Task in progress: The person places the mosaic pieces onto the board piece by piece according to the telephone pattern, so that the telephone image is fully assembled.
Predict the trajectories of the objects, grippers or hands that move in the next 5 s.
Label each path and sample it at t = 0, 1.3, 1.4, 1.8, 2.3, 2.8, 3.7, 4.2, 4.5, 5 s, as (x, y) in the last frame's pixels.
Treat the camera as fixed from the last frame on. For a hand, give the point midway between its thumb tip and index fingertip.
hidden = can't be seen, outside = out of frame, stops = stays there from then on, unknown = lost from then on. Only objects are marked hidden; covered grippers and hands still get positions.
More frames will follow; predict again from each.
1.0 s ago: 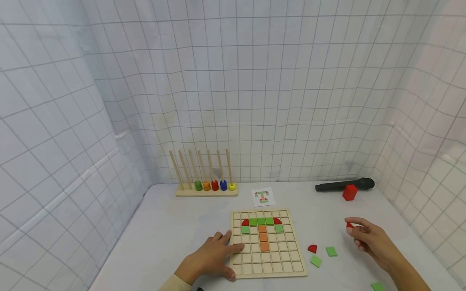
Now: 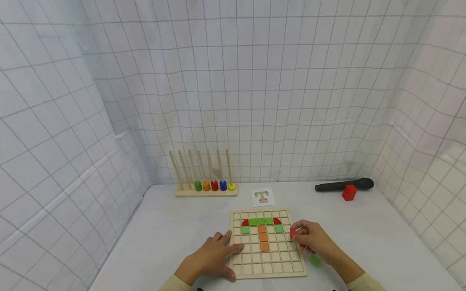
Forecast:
red quarter-circle tile: (293, 233) (272, 246) stops
red quarter-circle tile: (313, 248) (313, 248) (313, 248) (313, 248) (313, 248) (313, 248) (315, 236) (317, 224) (315, 220) (309, 219)
right hand: (283, 232) (265, 248) (265, 248) (277, 239) (312, 232) (305, 245) (306, 240) (307, 221) (306, 218) (298, 217)

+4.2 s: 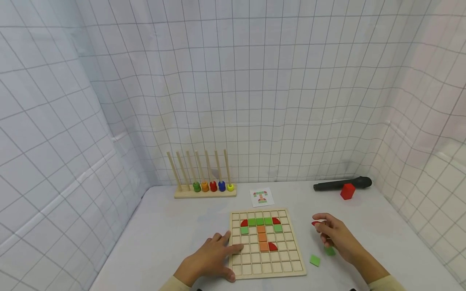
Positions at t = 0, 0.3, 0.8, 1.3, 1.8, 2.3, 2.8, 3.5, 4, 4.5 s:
red quarter-circle tile: (315, 223) (314, 220) (307, 218) (286, 218) (260, 225) (254, 245) stops
right hand: (305, 220) (305, 218) (297, 217) (276, 216) (252, 223) (246, 246) (249, 249) (249, 248) (273, 232) (340, 234)

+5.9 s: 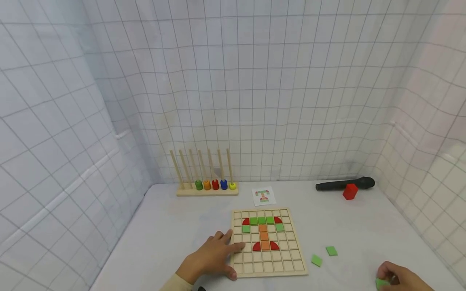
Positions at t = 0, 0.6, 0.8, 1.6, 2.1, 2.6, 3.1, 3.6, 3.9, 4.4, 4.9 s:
green square tile: (382, 284) (379, 254) (377, 250) (352, 236) (331, 237) (301, 234) (279, 246) (276, 254) stops
right hand: (370, 282) (366, 253) (363, 249) (340, 234) (322, 235) (292, 234) (271, 247) (269, 256) (269, 256) (270, 257) (309, 241)

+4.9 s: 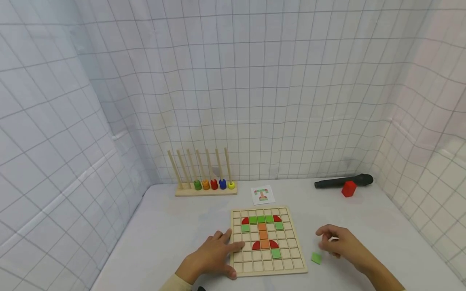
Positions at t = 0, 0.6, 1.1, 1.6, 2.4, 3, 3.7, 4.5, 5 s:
green square tile: (331, 248) (331, 248) (331, 248) (333, 249) (335, 234) (323, 225) (280, 231) (267, 251) (266, 254)
right hand: (309, 239) (328, 247) (324, 253) (324, 251) (325, 231) (313, 224) (273, 230) (259, 252) (261, 256)

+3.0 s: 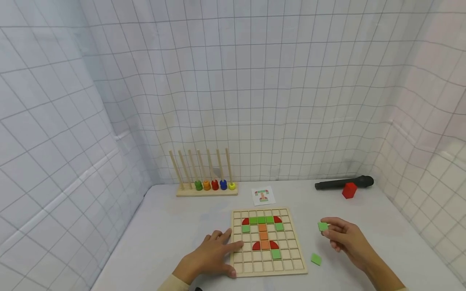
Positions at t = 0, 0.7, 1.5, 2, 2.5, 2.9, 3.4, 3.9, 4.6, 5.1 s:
green square tile: (323, 226) (280, 231) (267, 251) stops
right hand: (313, 225) (273, 231) (260, 252) (261, 257) (260, 257) (261, 256) (282, 243) (310, 245) (310, 255) (309, 261)

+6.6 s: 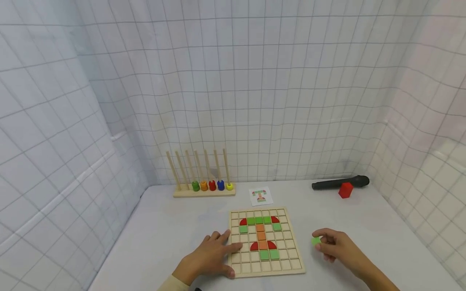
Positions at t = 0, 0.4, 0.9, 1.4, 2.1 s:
green square tile: (316, 241) (303, 230) (276, 229) (258, 246) (255, 256)
right hand: (305, 240) (294, 229) (268, 229) (251, 247) (249, 258)

